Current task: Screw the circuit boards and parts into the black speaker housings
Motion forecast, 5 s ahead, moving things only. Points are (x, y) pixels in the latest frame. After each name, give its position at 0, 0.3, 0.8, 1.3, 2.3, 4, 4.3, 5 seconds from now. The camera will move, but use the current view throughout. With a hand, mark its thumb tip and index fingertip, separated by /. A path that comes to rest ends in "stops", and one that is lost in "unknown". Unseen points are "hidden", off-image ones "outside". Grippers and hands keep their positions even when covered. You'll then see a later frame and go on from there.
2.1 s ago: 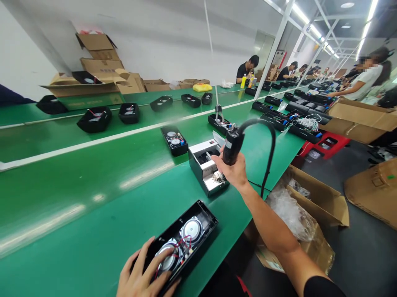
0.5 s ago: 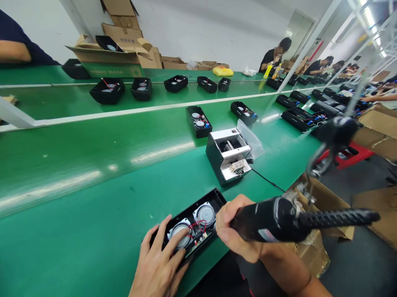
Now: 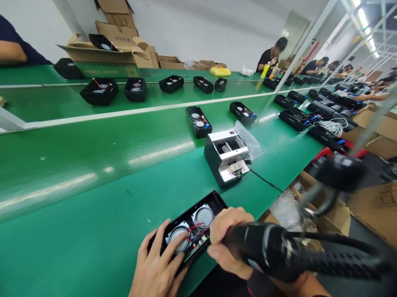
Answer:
black electric screwdriver: (257, 246) (283, 153) (246, 155) (269, 230) hidden (245, 170) (246, 170) (250, 169)
black speaker housing: (189, 231) (196, 235) (201, 243) (183, 243) (178, 241) (113, 141) stops
left hand: (190, 258)/(187, 253) (190, 252)/(185, 254) (182, 248)/(183, 254) (193, 254)/(185, 256) (187, 250)/(194, 239) (121, 186)/(130, 180) outside (184, 270)/(182, 246)
right hand: (205, 251)/(218, 237) (259, 151)/(268, 151) (229, 164)/(239, 164) (210, 281)/(215, 246) unknown

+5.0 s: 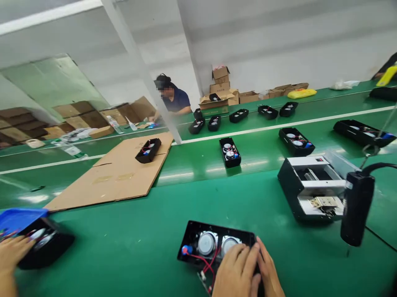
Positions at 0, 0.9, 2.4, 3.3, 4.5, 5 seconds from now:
black speaker housing: (217, 249) (261, 234) (245, 230) (252, 231) (265, 241) (262, 239)
green circuit board: (205, 282) (272, 282) hidden hidden hidden hidden
left hand: (256, 273)/(256, 248) (232, 257)/(233, 258) (242, 265)/(246, 258) (241, 246)/(233, 243) (244, 263)/(249, 256) (246, 272)/(244, 265)
right hand: (257, 271)/(260, 243) (279, 283)/(276, 277) (259, 277)/(244, 270) (246, 246)/(237, 228) (250, 262)/(248, 261) (253, 265)/(251, 275)

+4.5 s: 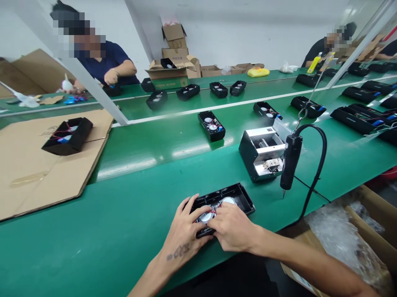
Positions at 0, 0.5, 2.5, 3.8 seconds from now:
black electric screwdriver: (290, 162) (290, 162) (297, 137) (290, 149)
left hand: (209, 232)/(213, 226) (212, 239)/(210, 234) (208, 225)/(211, 222) (209, 225)/(211, 223)
right hand: (215, 230)/(213, 229) (217, 232)/(215, 240) (272, 145)/(279, 143) (268, 158)/(275, 150)

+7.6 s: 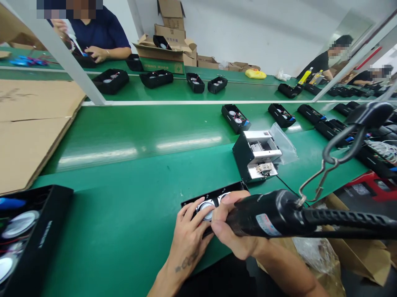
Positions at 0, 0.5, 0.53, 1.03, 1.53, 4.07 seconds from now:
black electric screwdriver: hidden hidden hidden (279, 205) (272, 189) (340, 183)
black speaker housing: (214, 208) (214, 208) (214, 208) (213, 209) (213, 211) (220, 198)
left hand: (211, 222)/(214, 221) (209, 222)/(213, 225) (209, 222)/(212, 225) (212, 223)/(213, 224) (212, 226)/(215, 226) (207, 221)/(203, 214)

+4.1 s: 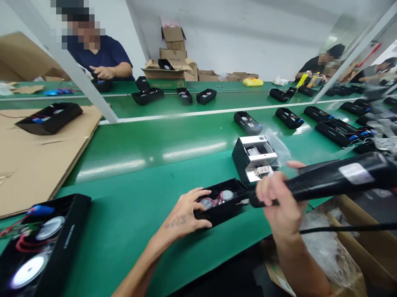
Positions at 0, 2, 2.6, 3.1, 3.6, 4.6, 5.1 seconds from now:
black electric screwdriver: (323, 181) (268, 169) stops
black speaker housing: (220, 202) (205, 128) stops
black speaker housing: (42, 246) (42, 246) (1, 277) (151, 249) (209, 223) (205, 224) (206, 225)
green circuit board: (14, 231) (14, 231) (14, 231) (14, 231) (14, 231) (200, 249) (201, 250)
left hand: (210, 226)/(206, 219) (221, 224)/(223, 226) outside/(44, 280) (198, 240)/(202, 223) (188, 269)/(185, 243) (191, 248)/(193, 241) (191, 248)/(194, 243)

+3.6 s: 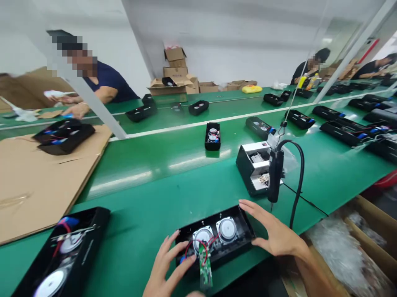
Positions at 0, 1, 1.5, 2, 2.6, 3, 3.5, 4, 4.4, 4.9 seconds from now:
black speaker housing: (216, 236) (211, 236) (212, 237) (215, 237) (212, 228) (213, 226) (212, 224) (212, 223) (215, 223) (220, 234)
green circuit board: (205, 264) (206, 261) (208, 262) hidden hidden hidden hidden hidden hidden (223, 243)
left hand: (197, 287)/(193, 257) (199, 263)/(201, 255) (199, 263)/(202, 258) (209, 269)/(207, 262) (205, 250)/(198, 245) (206, 246)/(195, 244) (207, 244)/(198, 245) (206, 244)/(194, 243) (205, 249)/(202, 244) (213, 266)/(203, 264)
right hand: (258, 240)/(239, 206) (214, 262)/(216, 264) (224, 258)/(221, 264) (226, 274)/(220, 268) (215, 240)/(206, 238) (212, 242)/(199, 232) (210, 240)/(203, 232) (211, 240)/(203, 231) (211, 239)/(203, 231) (269, 181)/(278, 173)

